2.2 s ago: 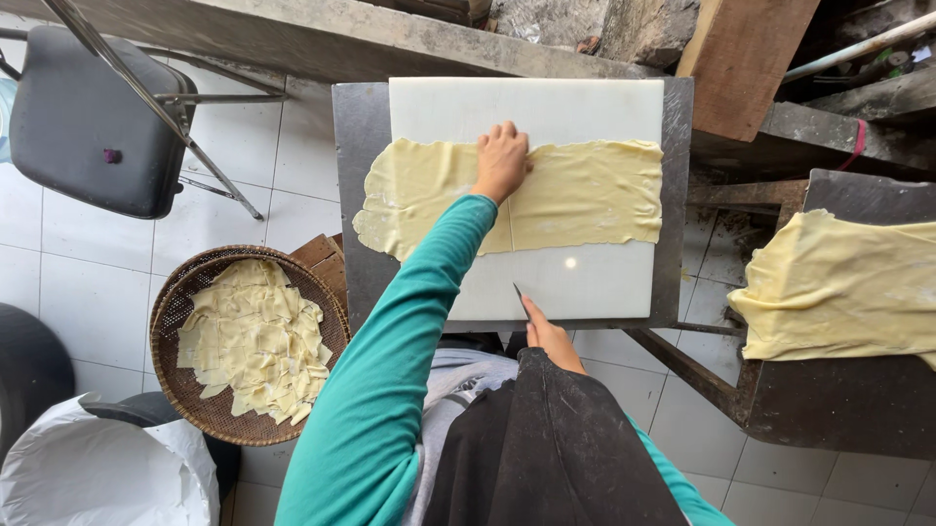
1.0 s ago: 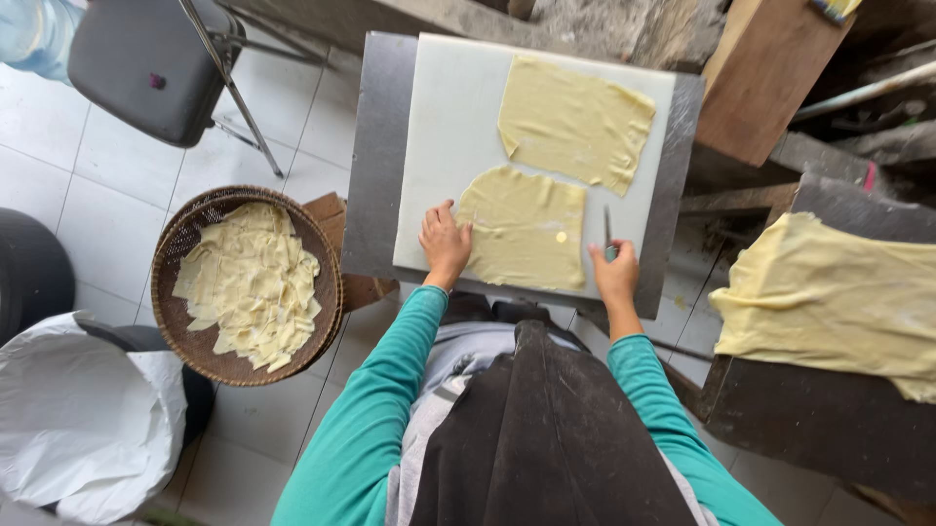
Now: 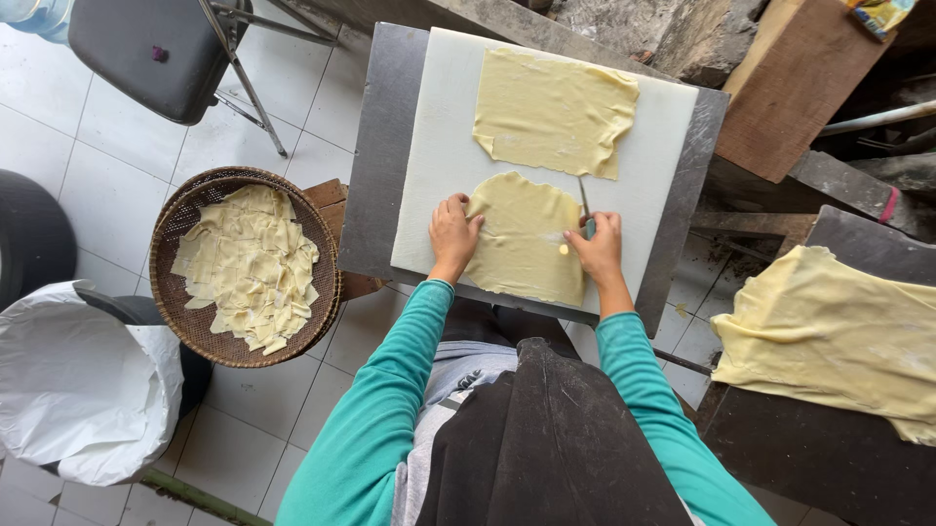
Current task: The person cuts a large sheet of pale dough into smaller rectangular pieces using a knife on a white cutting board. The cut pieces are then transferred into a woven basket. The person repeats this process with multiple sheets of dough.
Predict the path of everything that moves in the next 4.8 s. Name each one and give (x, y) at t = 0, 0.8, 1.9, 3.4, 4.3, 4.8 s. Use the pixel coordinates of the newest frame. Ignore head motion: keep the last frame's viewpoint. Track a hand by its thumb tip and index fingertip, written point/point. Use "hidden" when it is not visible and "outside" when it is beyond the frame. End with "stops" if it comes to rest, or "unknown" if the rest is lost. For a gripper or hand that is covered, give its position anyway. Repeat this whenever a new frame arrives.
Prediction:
small knife with teal handle: (586, 210) (583, 238) (527, 215) (592, 277) (512, 295) (574, 212)
left hand: (480, 219)/(464, 201) (482, 192)/(473, 181) (453, 166)/(438, 141) (451, 245)/(479, 190) (526, 215)/(534, 183) (553, 234)/(563, 199)
right hand: (566, 235)/(585, 224) (569, 251)/(582, 251) (531, 228)/(525, 203) (621, 301)/(591, 276) (499, 336)/(515, 303) (559, 242)/(580, 218)

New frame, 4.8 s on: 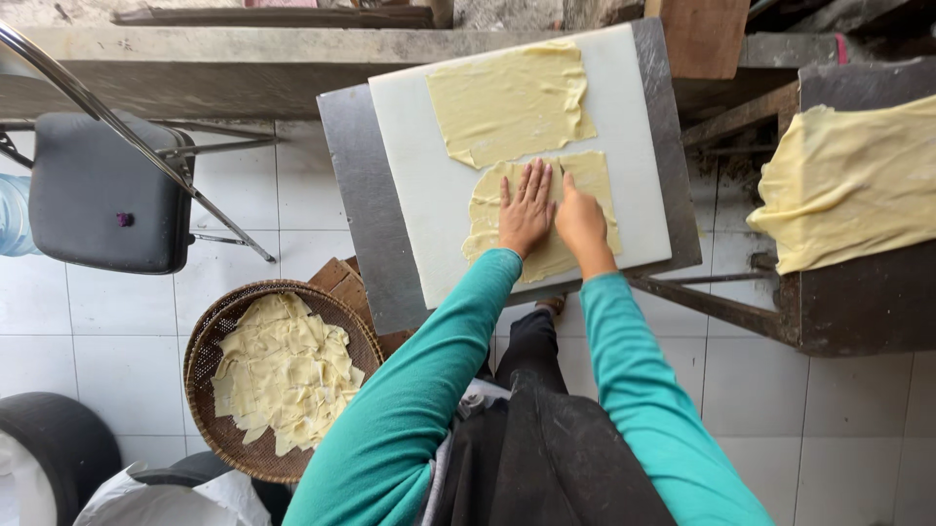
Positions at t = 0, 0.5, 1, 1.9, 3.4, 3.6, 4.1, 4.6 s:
small knife with teal handle: (563, 174) (584, 212) (487, 78) (520, 109) (517, 46) (523, 76) (654, 157) (646, 195)
white cutting board: (521, 167) (521, 167) (521, 167) (521, 167) (521, 167) (521, 167) (514, 146) (503, 184)
dough sheet with rounded end: (543, 219) (543, 219) (543, 219) (543, 219) (543, 219) (543, 219) (543, 219) (522, 229)
rectangular dough sheet: (510, 102) (510, 102) (510, 102) (510, 102) (510, 102) (510, 102) (510, 102) (479, 131)
left hand: (553, 202)/(548, 166) (521, 169)/(501, 136) (464, 124)/(444, 64) (469, 151)/(434, 77) (498, 85)/(480, 48) (509, 80)/(496, 46) (408, 193)/(377, 190) (399, 283)/(394, 294)
right hand: (562, 207)/(570, 177) (587, 231)/(591, 203) (473, 92)/(454, 90) (514, 113)/(493, 114) (521, 62)/(519, 45) (528, 105)/(530, 73) (637, 170)/(645, 166) (616, 209)/(633, 217)

